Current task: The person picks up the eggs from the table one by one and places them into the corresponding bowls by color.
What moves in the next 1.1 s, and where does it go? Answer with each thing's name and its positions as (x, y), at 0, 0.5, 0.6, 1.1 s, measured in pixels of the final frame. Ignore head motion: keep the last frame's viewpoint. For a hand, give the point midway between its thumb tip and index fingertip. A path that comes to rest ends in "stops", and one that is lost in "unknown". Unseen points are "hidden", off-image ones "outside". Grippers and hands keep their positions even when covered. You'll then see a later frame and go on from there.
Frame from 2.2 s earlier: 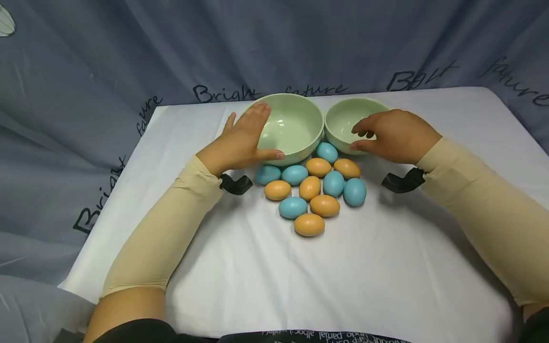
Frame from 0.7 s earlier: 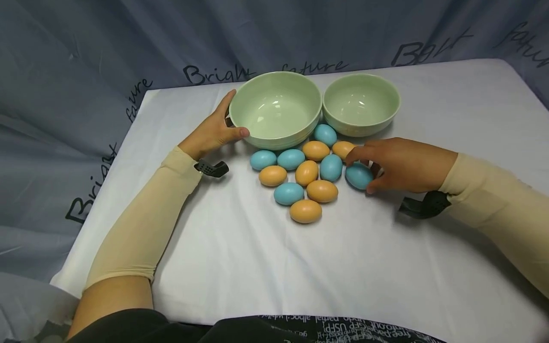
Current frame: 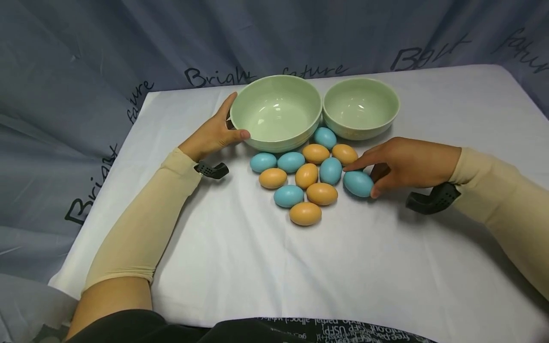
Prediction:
blue egg: (359, 184) (344, 124) (338, 113) (278, 109)
right hand: (364, 185) (353, 124) (345, 113) (286, 109)

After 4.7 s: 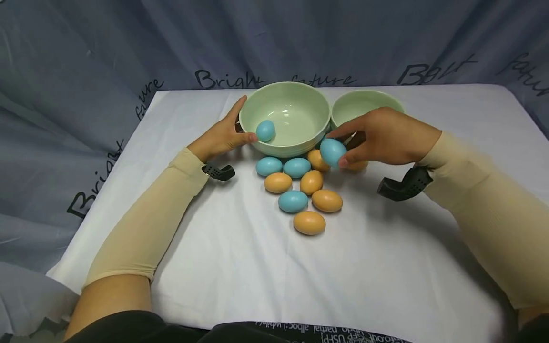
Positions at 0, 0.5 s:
blue egg: (333, 152) (305, 107)
right hand: (340, 154) (313, 107)

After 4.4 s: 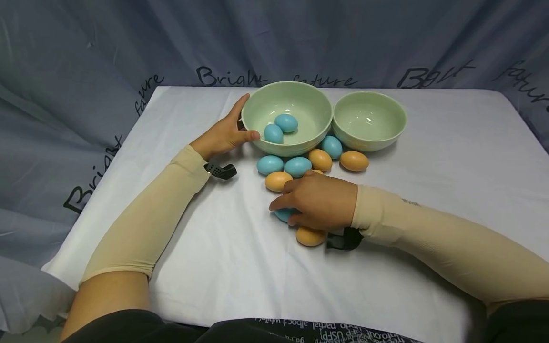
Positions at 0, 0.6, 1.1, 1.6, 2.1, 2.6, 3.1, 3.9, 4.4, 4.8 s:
blue egg: (286, 213) (289, 157) (301, 108) (294, 121) (292, 129) stops
right hand: (288, 218) (294, 158) (304, 105) (298, 120) (297, 129) (298, 126) (306, 169) (299, 171) (295, 176) (297, 169)

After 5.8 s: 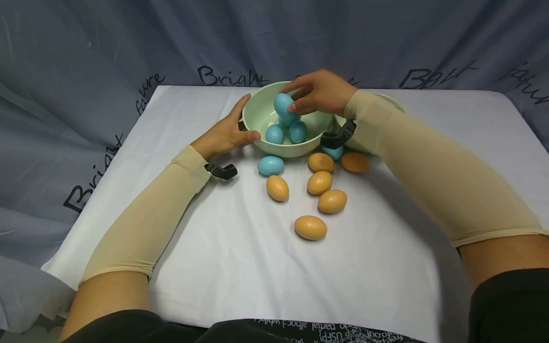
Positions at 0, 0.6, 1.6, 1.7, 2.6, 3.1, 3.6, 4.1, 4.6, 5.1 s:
blue egg: (285, 106) (282, 121) hidden hidden (278, 122) stops
blue egg: (271, 166) (271, 166) (271, 166) (271, 166) (263, 165) (258, 165) (257, 137) (277, 104) (296, 112) (296, 122)
right hand: (292, 102) (287, 122) (261, 148) (263, 155) (268, 165) (265, 167) (264, 140) (282, 107) (301, 112) (301, 126)

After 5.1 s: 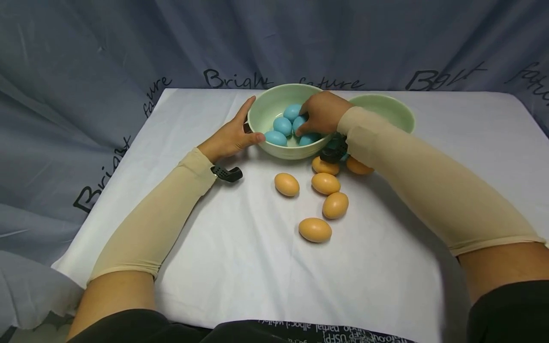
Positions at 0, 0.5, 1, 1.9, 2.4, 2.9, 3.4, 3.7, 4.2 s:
blue egg: (344, 156) (344, 156) (344, 156) (330, 151) (333, 159) (334, 158) (335, 154) (339, 146) (332, 117)
right hand: (305, 128) (304, 123) (332, 129) (346, 148) (345, 159) (340, 164) (342, 159) (347, 148) (343, 116)

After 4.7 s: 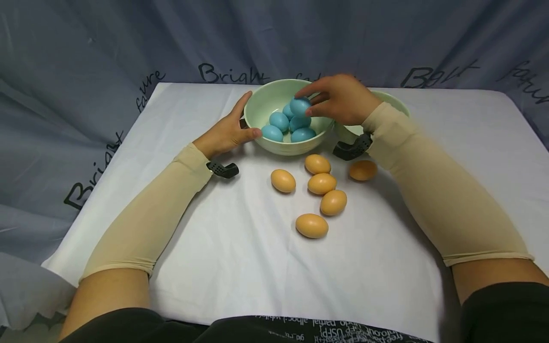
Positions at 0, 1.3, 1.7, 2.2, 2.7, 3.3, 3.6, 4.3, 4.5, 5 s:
blue egg: (300, 108) hidden hidden (308, 135) (308, 135) hidden hidden hidden hidden hidden
orange egg: (362, 171) (362, 171) (362, 171) (362, 171) (362, 171) (366, 174) (371, 175) (379, 185) (382, 185) (392, 144)
left hand: (265, 109) (266, 109) (266, 112) (264, 111) (329, 98) (369, 111) (365, 112) stops
right hand: (307, 107) (297, 134) (297, 133) (345, 136) (378, 158) (367, 176) (369, 171) (382, 189) (385, 188) (398, 145)

